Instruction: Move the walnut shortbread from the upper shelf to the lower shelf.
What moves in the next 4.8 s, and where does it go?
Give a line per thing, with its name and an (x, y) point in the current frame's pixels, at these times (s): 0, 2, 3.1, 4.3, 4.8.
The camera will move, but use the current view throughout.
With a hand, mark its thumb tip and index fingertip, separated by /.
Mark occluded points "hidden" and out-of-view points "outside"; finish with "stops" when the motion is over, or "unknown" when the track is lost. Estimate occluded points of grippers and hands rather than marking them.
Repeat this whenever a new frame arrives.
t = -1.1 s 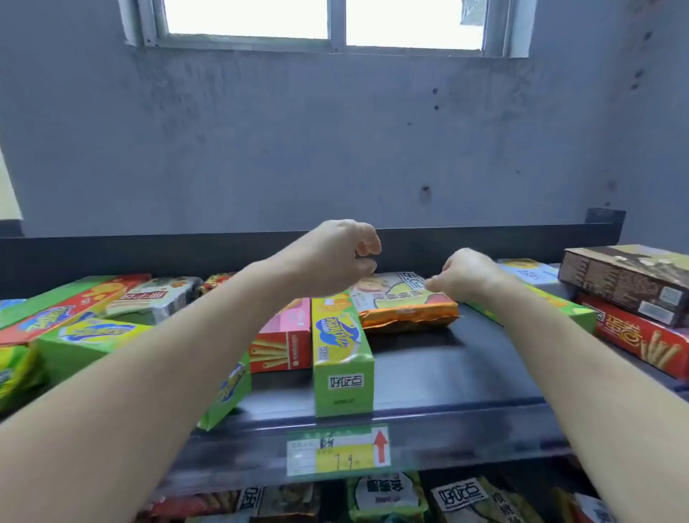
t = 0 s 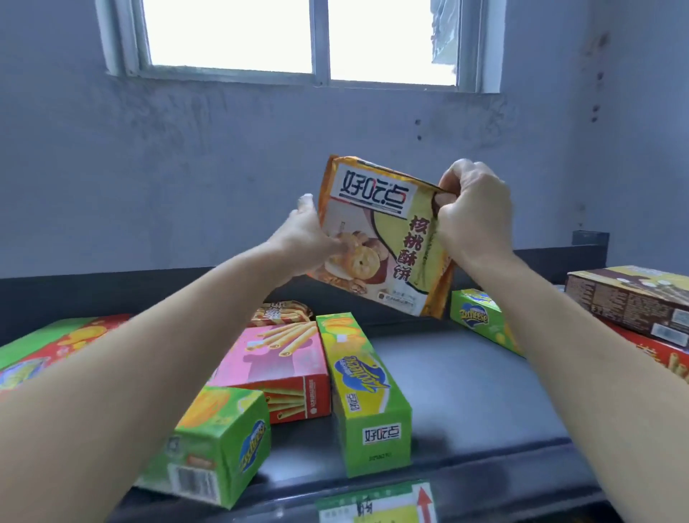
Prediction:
orange walnut shortbread packet: (382, 237) (49, 275) (131, 276) (188, 303) (185, 306)
left hand: (352, 242)/(331, 201) outside (45, 288)/(70, 275) (107, 297)/(121, 292) (107, 290)/(121, 289)
right hand: (454, 197)/(443, 189) (100, 343)/(112, 314) (149, 303)/(177, 304) (224, 306)/(218, 302) (200, 297)/(205, 304)

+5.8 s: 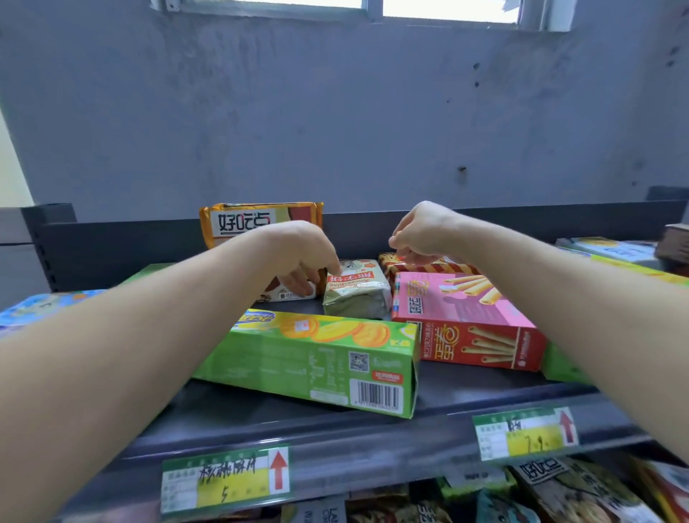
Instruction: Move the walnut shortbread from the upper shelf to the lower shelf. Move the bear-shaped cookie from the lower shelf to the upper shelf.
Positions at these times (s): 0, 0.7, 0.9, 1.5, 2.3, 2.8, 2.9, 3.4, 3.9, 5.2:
cream bear cookie packet: (356, 288) (353, 272) (361, 246) (539, 179) (656, 179) (684, 193) (680, 192) (629, 181) (601, 188) (589, 230)
long green cookie box: hidden hidden hidden (609, 285) (609, 285) (609, 285) (609, 285) (609, 285) (593, 293) (592, 311)
left hand: (339, 274)/(322, 272) (328, 244)/(326, 245) (340, 191)/(351, 199) (514, 180)/(460, 140) (628, 200)/(625, 188) (647, 214)/(643, 198) (646, 213)/(643, 197) (592, 202)/(586, 186) (566, 207)/(560, 193) (553, 239)/(545, 233)
right hand: (398, 243)/(398, 244) (379, 255)/(370, 234) (375, 248)/(353, 205) (529, 194)/(524, 168) (639, 188)/(621, 180) (653, 204)/(636, 196) (667, 212)/(636, 201) (617, 227)/(591, 230) (591, 235)/(569, 239) (577, 220)/(569, 223)

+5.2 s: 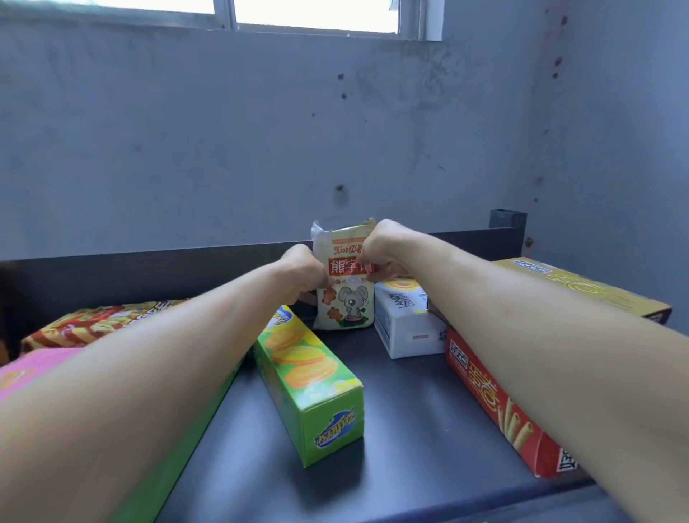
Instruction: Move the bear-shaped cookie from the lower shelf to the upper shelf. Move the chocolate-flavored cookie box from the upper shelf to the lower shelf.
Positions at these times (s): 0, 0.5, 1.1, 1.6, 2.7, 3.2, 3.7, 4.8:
cream bear cookie packet: (344, 276) (348, 280) (335, 295) stops
brown and gold chocolate egg roll box: (571, 291) (571, 291) (571, 291) (549, 315) (514, 280) (417, 315) (374, 347) outside
left hand: (330, 283)/(331, 274) (325, 253)/(317, 262) (489, 270)/(472, 270) (496, 303)/(476, 311) (451, 309)/(457, 296) (338, 394)/(342, 370) (275, 457)/(276, 433) unknown
right hand: (358, 259)/(361, 260) (385, 233)/(392, 234) (541, 222)/(543, 230) (580, 268)/(585, 283) (597, 202)/(605, 226) (560, 211)/(513, 205) (519, 261)/(487, 244) outside

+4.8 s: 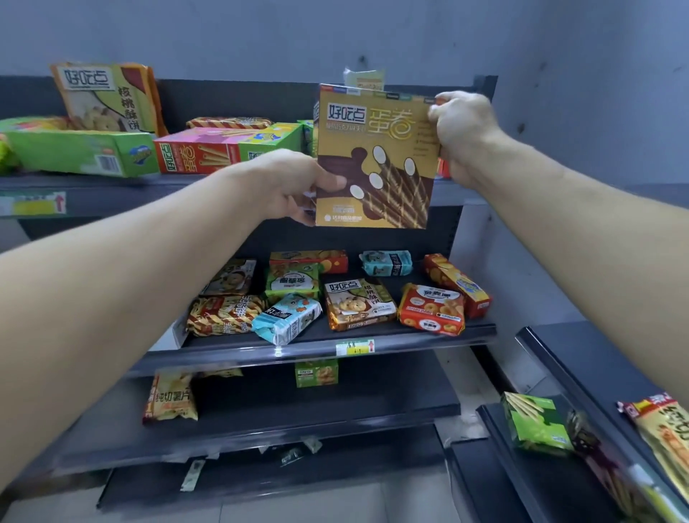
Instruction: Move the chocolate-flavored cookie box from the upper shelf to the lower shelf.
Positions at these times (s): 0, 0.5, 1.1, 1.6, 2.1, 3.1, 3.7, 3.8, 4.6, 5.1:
brown and gold chocolate egg roll box: (377, 159) (338, 197) (337, 242) (355, 286) (358, 281) (377, 251) (341, 253) (337, 254) (375, 254) (362, 255)
left hand: (342, 190)/(342, 181) (305, 225)/(306, 218) (309, 265)/(300, 239) (332, 304)/(329, 292) (340, 296)/(327, 284) (356, 263)/(349, 251) (323, 268)/(318, 257) (319, 268)/(314, 257) (353, 271)/(348, 252) (344, 275)/(337, 258)
right hand: (438, 118)/(425, 118) (405, 144)/(386, 139) (390, 217)/(391, 198) (393, 264)/(390, 248) (379, 272)/(378, 264) (393, 249)/(391, 237) (359, 254)/(354, 240) (357, 257)/(354, 242) (393, 254)/(398, 246) (381, 254)/(379, 246)

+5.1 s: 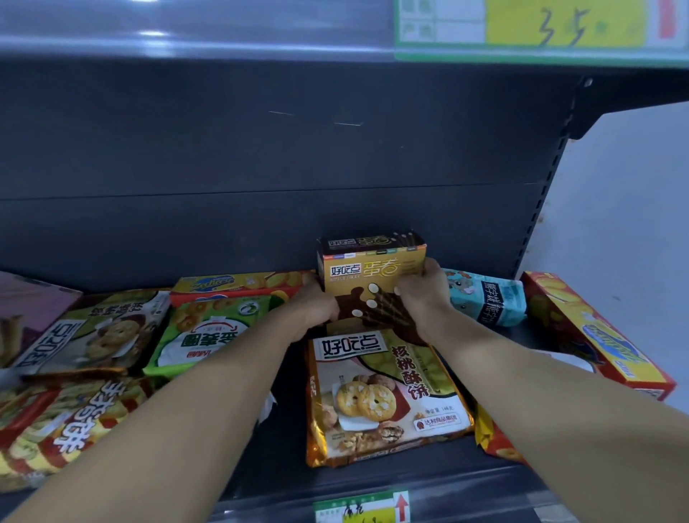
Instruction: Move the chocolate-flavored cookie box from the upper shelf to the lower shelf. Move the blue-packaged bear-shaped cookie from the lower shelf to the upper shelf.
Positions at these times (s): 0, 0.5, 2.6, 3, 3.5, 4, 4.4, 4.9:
blue bear cookie packet: (484, 298) (484, 298) (492, 292) (537, 283) (531, 480) hidden hidden hidden
left hand: (338, 319)/(327, 285) (324, 278)/(318, 272) (483, 300)/(466, 294) (523, 305)/(499, 293) (535, 448)/(517, 359) unknown
right hand: (409, 278)/(404, 263) (391, 272)/(388, 253) (499, 282)/(506, 269) (558, 283)/(593, 254) (600, 423)/(575, 377) unknown

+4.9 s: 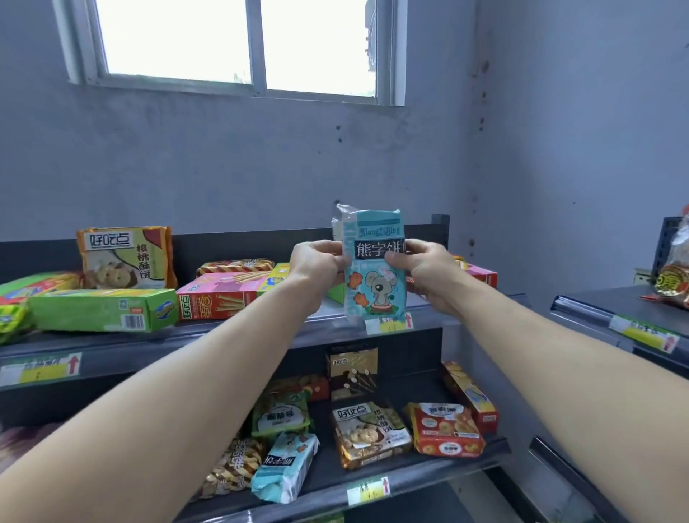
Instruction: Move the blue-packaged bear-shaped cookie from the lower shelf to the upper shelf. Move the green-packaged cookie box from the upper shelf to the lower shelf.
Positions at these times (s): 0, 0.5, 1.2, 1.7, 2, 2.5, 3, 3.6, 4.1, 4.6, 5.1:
blue bear cookie packet: (372, 264) (385, 215) (349, 249) (352, 254) (355, 253) (355, 246) stops
long green cookie box: (102, 310) (102, 310) (102, 310) (102, 310) (102, 310) (102, 310) (102, 310) (102, 310) (103, 312) (140, 303) (120, 374)
left hand: (352, 259)/(352, 253) (373, 212)/(374, 208) (335, 247)/(340, 240) (340, 251)/(340, 244) (332, 242)/(335, 234) (277, 246)/(282, 241) (212, 272)/(219, 267) (49, 314)/(59, 306) (60, 324)/(68, 317) (83, 335)/(89, 335) outside
right hand: (384, 255)/(381, 248) (394, 216)/(391, 203) (365, 243)/(354, 239) (371, 244)/(362, 244) (375, 233)/(369, 225) (312, 243)/(308, 243) (262, 260)/(253, 258) (157, 289)/(154, 291) (127, 310)/(152, 304) (158, 309)/(190, 286) (141, 420)/(154, 357)

